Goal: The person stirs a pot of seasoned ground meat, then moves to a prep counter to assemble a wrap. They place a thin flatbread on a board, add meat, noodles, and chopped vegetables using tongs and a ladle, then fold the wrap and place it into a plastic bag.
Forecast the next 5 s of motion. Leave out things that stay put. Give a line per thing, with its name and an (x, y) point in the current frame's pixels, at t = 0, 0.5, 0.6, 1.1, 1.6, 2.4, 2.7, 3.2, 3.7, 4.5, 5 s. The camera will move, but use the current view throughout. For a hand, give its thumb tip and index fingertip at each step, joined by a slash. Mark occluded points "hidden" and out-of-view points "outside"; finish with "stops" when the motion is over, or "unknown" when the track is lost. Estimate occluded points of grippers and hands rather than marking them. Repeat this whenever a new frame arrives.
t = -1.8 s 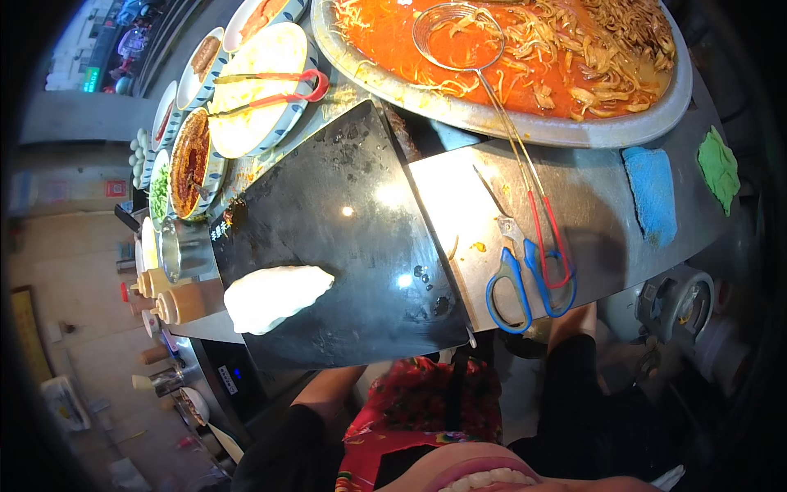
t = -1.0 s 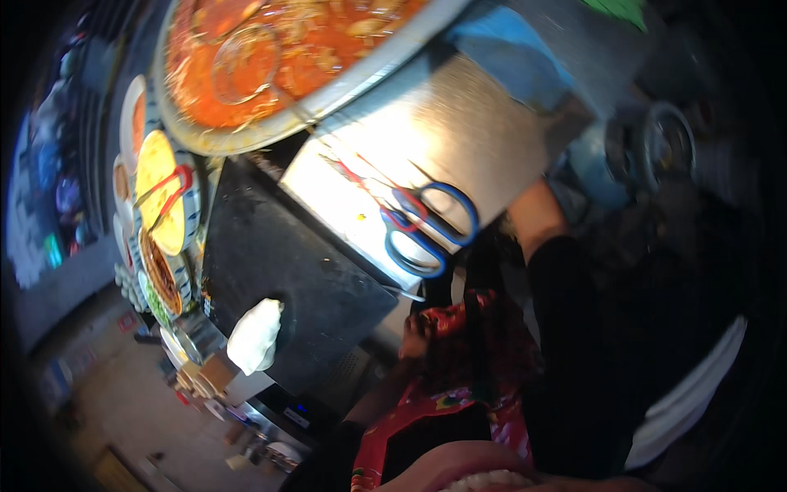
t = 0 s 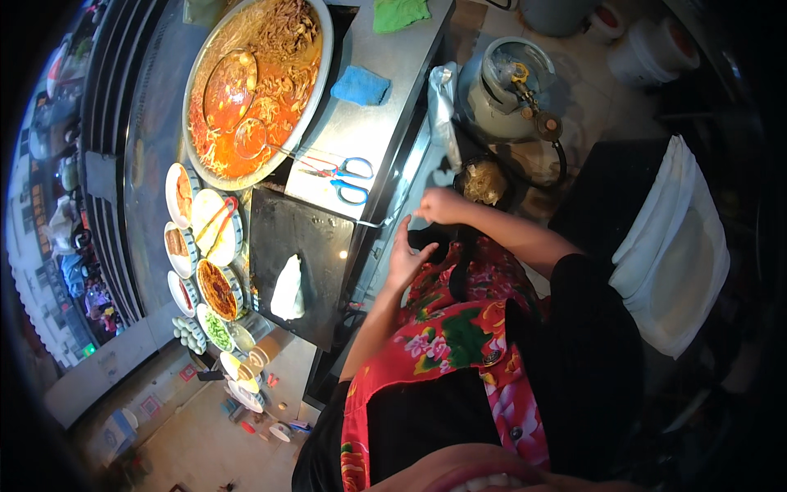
folded flatbread wrap: (288, 289) (288, 289) (288, 289) (288, 289) (288, 289) (288, 289) (288, 289) (288, 289) (288, 289) (297, 296) (301, 263)
plain clear plastic bag: hidden (456, 107) (454, 110) (385, 272) (357, 307) (329, 342) (312, 330) (298, 314) (306, 321) (303, 305) (290, 277)
left hand: (432, 244)/(408, 215) (425, 291)/(410, 271) (428, 293)/(416, 274) (390, 262)/(390, 252) (337, 315)/(333, 289) (322, 352)/(305, 322) (283, 350)/(261, 346) (280, 347)/(276, 347) (275, 347)/(273, 344) (318, 333)/(314, 322) (306, 302)/(271, 283)
right hand: (415, 212)/(426, 212) (467, 120)/(478, 105) (465, 129)/(467, 121) (385, 237)/(374, 210) (367, 260)/(359, 259) (321, 322)/(315, 322) (302, 303)/(302, 300) (302, 236)/(303, 242) (304, 253)/(305, 262) (304, 290)/(275, 293) (286, 285)/(296, 283)

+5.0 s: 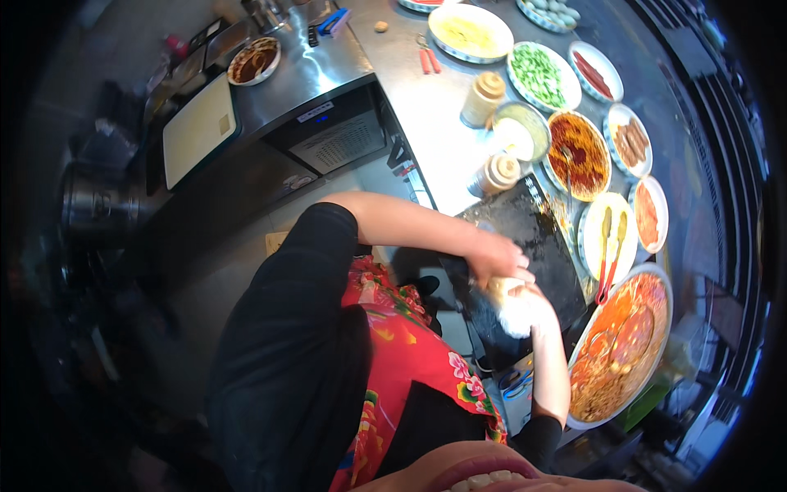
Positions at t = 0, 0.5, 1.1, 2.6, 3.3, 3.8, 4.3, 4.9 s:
folded flatbread wrap: (508, 299) (333, 160) (280, 60) (311, 54) (322, 54) (320, 37) (319, 17) (319, 17)
plain clear plastic bag: (514, 310) (320, 132) (277, 47) (307, 36) (317, 43) (318, 31) (319, 17) (319, 17)
plastic bag with yellow smiley print: (470, 456) (470, 456) (470, 456) (470, 456) (470, 456) (470, 456) (470, 456) (505, 402)
left hand: (483, 286)/(528, 282) (323, 147)/(362, 161) (267, 53)/(288, 52) (316, 47)/(323, 42) (316, 55)/(322, 57) (331, 79)/(345, 69) (349, 133)/(362, 133) (427, 214)/(439, 223)
right hand: (512, 292)/(500, 278) (446, 128)/(443, 103) (377, 89)/(373, 89) (314, 58)/(317, 55) (317, 51)/(317, 48) (330, 66)/(326, 62) (406, 203)/(401, 196) (516, 427)/(516, 422)

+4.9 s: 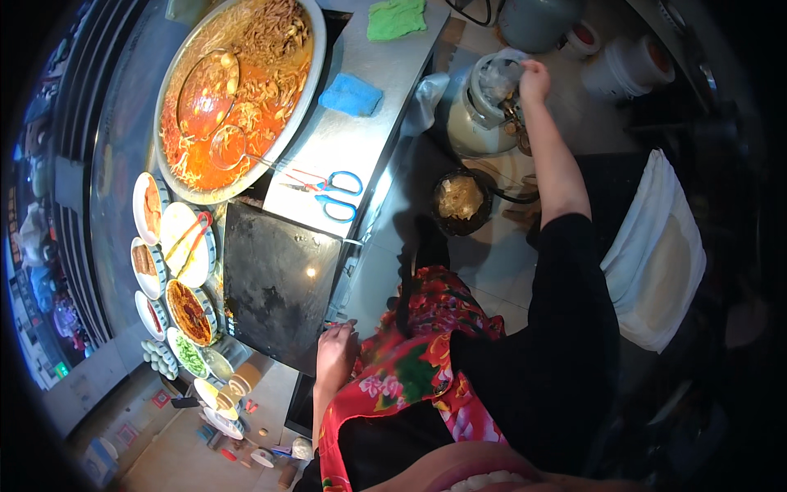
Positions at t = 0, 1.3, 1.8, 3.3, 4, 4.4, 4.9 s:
plastic bag with yellow smiley print: (499, 80) outside outside (469, 400) (428, 283) (507, 347) (463, 376)
left hand: (354, 338)/(354, 322) (269, 206)/(291, 189) (414, 303)/(435, 250) (367, 226)/(366, 188) (354, 199)/(349, 185) (373, 201)/(372, 188) (369, 238)/(369, 231)
right hand: (527, 61)/(521, 61) (507, 260)/(519, 236) (508, 206)/(523, 180) (553, 215)/(544, 200) (471, 219)/(474, 216) (513, 239)/(526, 219) (489, 270)/(484, 263)

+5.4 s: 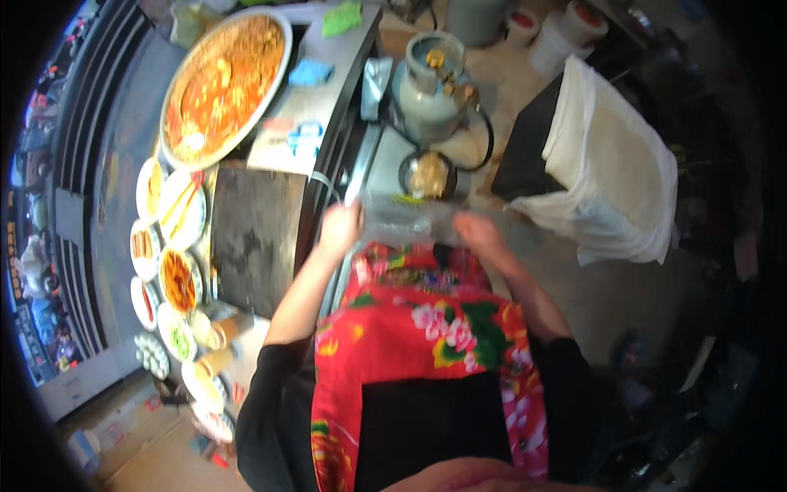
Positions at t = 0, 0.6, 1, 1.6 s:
plastic bag with yellow smiley print: (408, 219) (402, 195) (356, 231) (351, 441)
left hand: (359, 206)/(359, 199) (409, 275)/(410, 265) (388, 315)/(365, 314) (361, 468)/(343, 469)
right hand: (457, 219)/(456, 218) (433, 132)/(420, 135) (370, 179)/(354, 170) (356, 402)/(339, 411)

